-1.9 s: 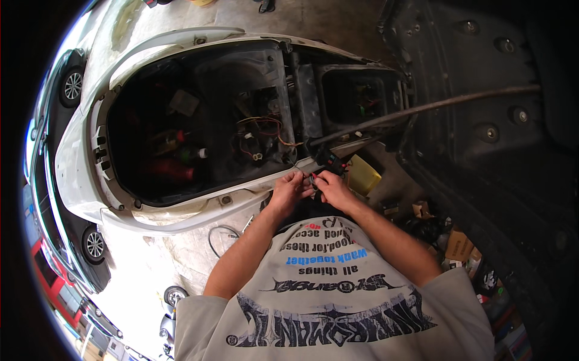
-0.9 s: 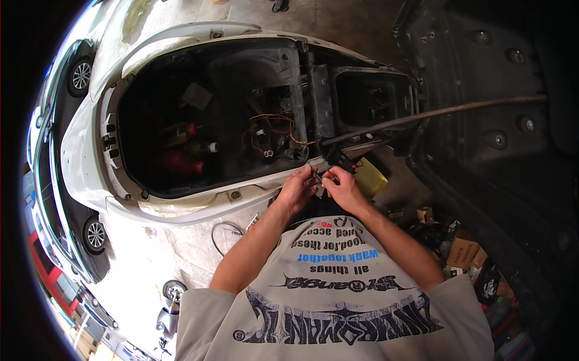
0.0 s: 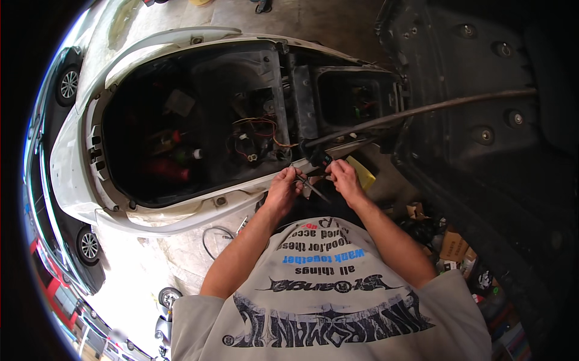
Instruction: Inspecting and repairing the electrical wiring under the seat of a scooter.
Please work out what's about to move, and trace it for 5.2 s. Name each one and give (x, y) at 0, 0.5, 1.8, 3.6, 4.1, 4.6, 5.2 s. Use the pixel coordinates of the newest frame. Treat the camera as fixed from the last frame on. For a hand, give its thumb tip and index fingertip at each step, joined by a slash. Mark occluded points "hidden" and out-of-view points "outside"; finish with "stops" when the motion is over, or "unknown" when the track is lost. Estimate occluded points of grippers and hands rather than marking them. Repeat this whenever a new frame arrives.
right hand: (334, 163)/(329, 173) (360, 146)/(360, 138) stops

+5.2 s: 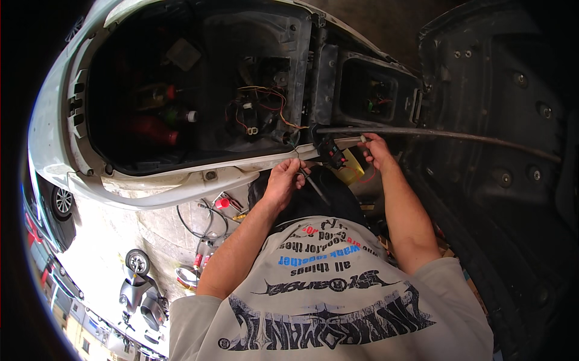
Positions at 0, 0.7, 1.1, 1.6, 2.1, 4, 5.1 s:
metal scissors: (311, 182) (307, 178) (299, 185) (291, 185) stops
thin black wire: (297, 154) (296, 153) (288, 154) (283, 155) stops
left hand: (297, 158)/(304, 166) (295, 157)/(302, 166) (286, 159)/(294, 168) (282, 160)/(288, 169) stops
right hand: (368, 146)/(363, 134) (371, 145)/(369, 139) (330, 139)/(320, 135) (267, 102)/(261, 96) (266, 105)/(258, 97) (258, 108)/(248, 104) (262, 105)/(252, 101)

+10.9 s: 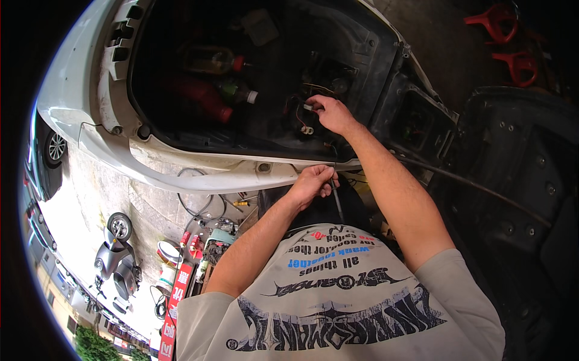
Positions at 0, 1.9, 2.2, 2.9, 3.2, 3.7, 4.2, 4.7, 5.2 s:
metal scissors: (336, 194) (336, 194) (336, 194) (336, 194) (336, 193) (348, 189) (369, 192) (394, 194) (398, 176)
thin black wire: (334, 164) (335, 164) (335, 164) (334, 165) (334, 163) (345, 160) (347, 155) (347, 143) (344, 139)
left hand: (332, 168)/(335, 179) (332, 168)/(335, 179) (332, 168)/(335, 179) (332, 168)/(335, 179) (332, 167)/(335, 178) (342, 162)/(344, 170) (345, 158)/(344, 162) (344, 146)/(341, 144) (339, 144)/(338, 141)

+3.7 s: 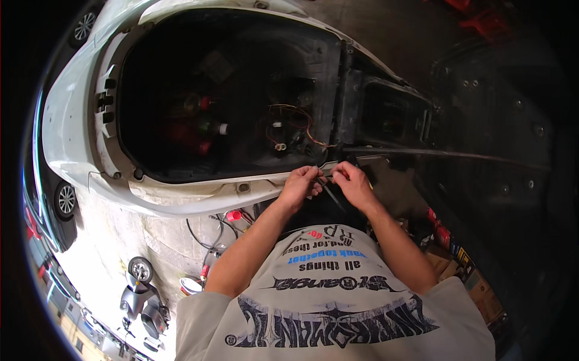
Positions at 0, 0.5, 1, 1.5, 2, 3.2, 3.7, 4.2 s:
metal scissors: (328, 191) (352, 191) (383, 187) (384, 169) (352, 182) (335, 179) (340, 184) (342, 183)
thin black wire: (320, 165) (322, 160) (319, 149) (316, 146) (325, 151) stops
left hand: (317, 167)/(322, 174) (320, 163)/(322, 168) (316, 152)/(315, 151) (311, 152)/(311, 150) (321, 154)/(325, 157) (324, 156)/(328, 163) stops
right hand: (336, 173)/(335, 171) (354, 202)/(354, 203) (384, 183)/(380, 183) (384, 164)/(381, 163) (358, 187)/(354, 187) (344, 177)/(341, 183) (392, 160)/(390, 159) (389, 157)/(385, 148)

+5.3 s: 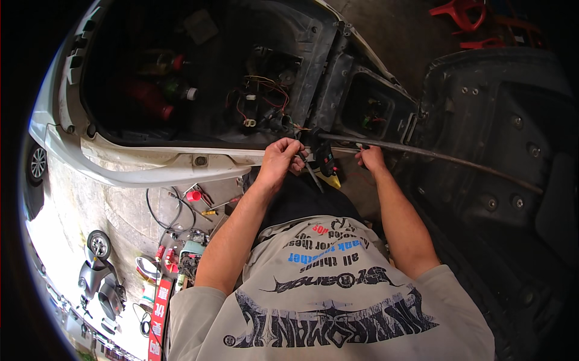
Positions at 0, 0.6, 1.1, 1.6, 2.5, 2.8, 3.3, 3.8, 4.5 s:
right hand: (362, 152)/(359, 147) (362, 155)/(360, 146) (360, 156)/(357, 147) (360, 155)/(357, 146) (361, 155)/(357, 145) (360, 154)/(358, 144) (356, 155)/(356, 143) (353, 151)/(354, 143) (351, 145)/(353, 142)

